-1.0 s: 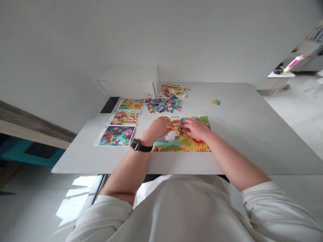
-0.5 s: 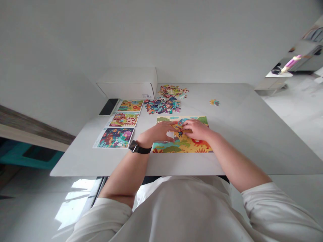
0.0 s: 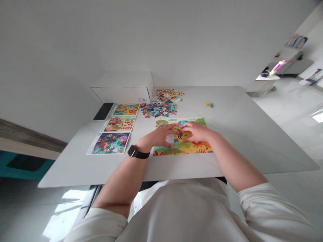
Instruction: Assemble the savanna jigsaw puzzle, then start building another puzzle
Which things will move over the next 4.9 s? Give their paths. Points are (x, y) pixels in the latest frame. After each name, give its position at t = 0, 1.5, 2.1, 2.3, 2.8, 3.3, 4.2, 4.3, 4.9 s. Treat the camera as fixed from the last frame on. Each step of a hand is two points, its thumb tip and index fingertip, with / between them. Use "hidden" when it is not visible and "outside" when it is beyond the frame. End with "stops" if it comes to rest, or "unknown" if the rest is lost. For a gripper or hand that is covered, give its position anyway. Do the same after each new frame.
yellow puzzle piece: (207, 104) (204, 104) (176, 125) (175, 126) (169, 125) (168, 124) (167, 125) (167, 125) (164, 128)
blue-gray puzzle piece: (211, 105) (209, 104) (180, 126) (178, 128) (178, 125) (176, 127) (180, 125) (180, 126) (173, 134)
left hand: (173, 149)/(180, 133) (171, 127)/(173, 124) (175, 124)/(172, 124) (176, 127)/(174, 127) (173, 125)/(170, 125) (174, 123)/(172, 124) (174, 128)/(169, 124) (172, 127)/(168, 124) (171, 131)/(168, 128)
right hand: (184, 141)/(179, 134) (205, 105)/(211, 103) (181, 126)/(181, 122) (179, 128)/(178, 125) (181, 123)/(180, 122) (178, 129)/(181, 129) (179, 131)/(178, 121) (178, 133)/(177, 123) (177, 137)/(174, 133)

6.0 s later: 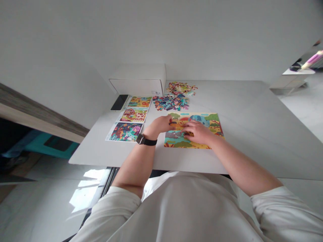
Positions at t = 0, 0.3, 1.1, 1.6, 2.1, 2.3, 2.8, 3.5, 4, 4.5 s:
savanna jigsaw puzzle: (193, 130) (193, 130) (193, 130) (193, 130) (196, 131) (202, 131) (223, 123) (231, 106) (229, 92) (227, 89)
left hand: (174, 129)/(172, 123) (174, 129)/(172, 123) (176, 137)/(177, 123) (172, 143)/(177, 124) (169, 144)/(172, 127) (175, 145)/(177, 128) (201, 136)/(202, 122) (214, 119)/(213, 113) (214, 103)/(212, 100) (215, 99)/(212, 97)
right hand: (184, 136)/(180, 133) (184, 136)/(180, 135) (186, 138)/(182, 135) (203, 137)/(200, 126) (206, 143)/(203, 132) (211, 143)/(209, 133) (232, 132)/(232, 127) (236, 121)/(236, 116) (232, 104)/(233, 101) (232, 101)/(233, 98)

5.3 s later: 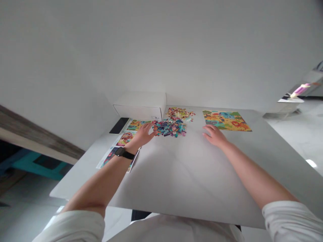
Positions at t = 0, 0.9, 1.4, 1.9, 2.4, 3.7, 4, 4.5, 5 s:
pile of dark blue and purple puzzle pieces: (170, 128) (170, 129) (178, 132) (186, 130) stops
teal and orange puzzle piece: hidden hidden hidden hidden hidden (205, 126) (204, 125) (207, 124) (188, 140)
left hand: (156, 131)/(155, 124) (170, 130)/(168, 121) (180, 139)/(177, 124) (189, 135)/(184, 122) (177, 128)/(174, 117) (174, 142)/(175, 136) (173, 140)/(175, 135) (174, 139)/(177, 135) (183, 141)/(182, 138)
right hand: (204, 133)/(202, 128) (172, 131)/(173, 123) (182, 135)/(182, 127) (191, 132)/(190, 125) (197, 130)/(195, 127) (205, 128)/(203, 124) (204, 128)/(201, 124) (207, 125)/(210, 124) (188, 145)/(192, 142)

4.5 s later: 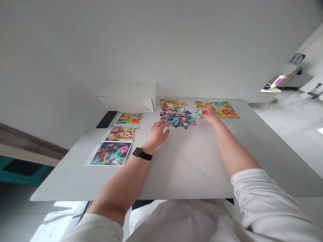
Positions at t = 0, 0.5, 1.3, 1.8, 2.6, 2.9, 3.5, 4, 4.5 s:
teal and orange puzzle piece: (199, 114) (182, 129) (180, 131) (180, 132) (204, 149) (205, 154) (205, 155) stops
left hand: (168, 129)/(170, 125) (176, 131)/(175, 128) (179, 131)/(174, 133) (179, 131)/(174, 134) (179, 134)/(179, 132) (178, 134)/(177, 132) (177, 134)/(177, 133) (176, 133)/(176, 132) (171, 131)/(173, 130)
right hand: (199, 115)/(201, 114) (182, 134)/(186, 132) (181, 133)/(183, 132) (183, 137)/(181, 131) (208, 153)/(206, 151) (210, 159)/(207, 157) (209, 160)/(207, 159) (210, 160)/(207, 159) (210, 135)/(208, 137)

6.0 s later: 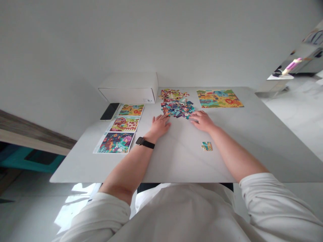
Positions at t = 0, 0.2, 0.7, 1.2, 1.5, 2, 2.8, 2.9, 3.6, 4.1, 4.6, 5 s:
purple, teal and white puzzle piece: (187, 116) (186, 116) (185, 117) (186, 118) (186, 119) (186, 123) (183, 124) (182, 125) (182, 124) (183, 126) (185, 128) (190, 136)
left hand: (169, 123)/(171, 117) (170, 123)/(171, 116) (175, 125)/(177, 118) (174, 125)/(175, 119) (172, 124)/(173, 118) (174, 127)/(176, 121) (179, 127)/(180, 124) (180, 127)/(180, 125) (182, 127)/(178, 125) (182, 126)/(179, 128) (182, 128)/(181, 131) (187, 140)/(188, 130)
right hand: (191, 122)/(188, 119) (189, 122)/(186, 119) (188, 124)/(185, 120) (190, 122)/(187, 120) (190, 122)/(187, 119) (193, 122)/(186, 119) (186, 126)/(180, 120) (184, 126)/(179, 120) (183, 124)/(182, 121) (183, 125)/(184, 123) (186, 128)/(186, 127) (191, 136)/(191, 135)

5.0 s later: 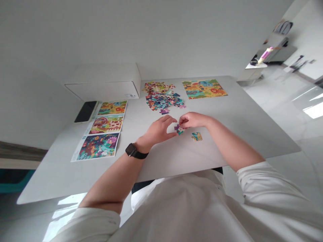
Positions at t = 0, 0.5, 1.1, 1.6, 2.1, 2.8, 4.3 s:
purple, teal and white puzzle piece: (179, 129) (180, 136) (179, 141) stops
purple and pink puzzle piece: (165, 112) (165, 112) (165, 112) (165, 112) (164, 112) (166, 117) (177, 121)
left hand: (177, 133)/(177, 123) (176, 140)/(178, 133) (177, 143)/(180, 139) (176, 140)/(179, 136) (163, 122)/(165, 115) (166, 120)/(163, 116) (175, 123)/(172, 121)
right hand: (180, 129)/(180, 128) (182, 135)/(182, 134) (196, 138)/(192, 135) (193, 136)/(189, 132) (188, 124)/(187, 123) (187, 124)/(186, 123) (179, 121)/(179, 120)

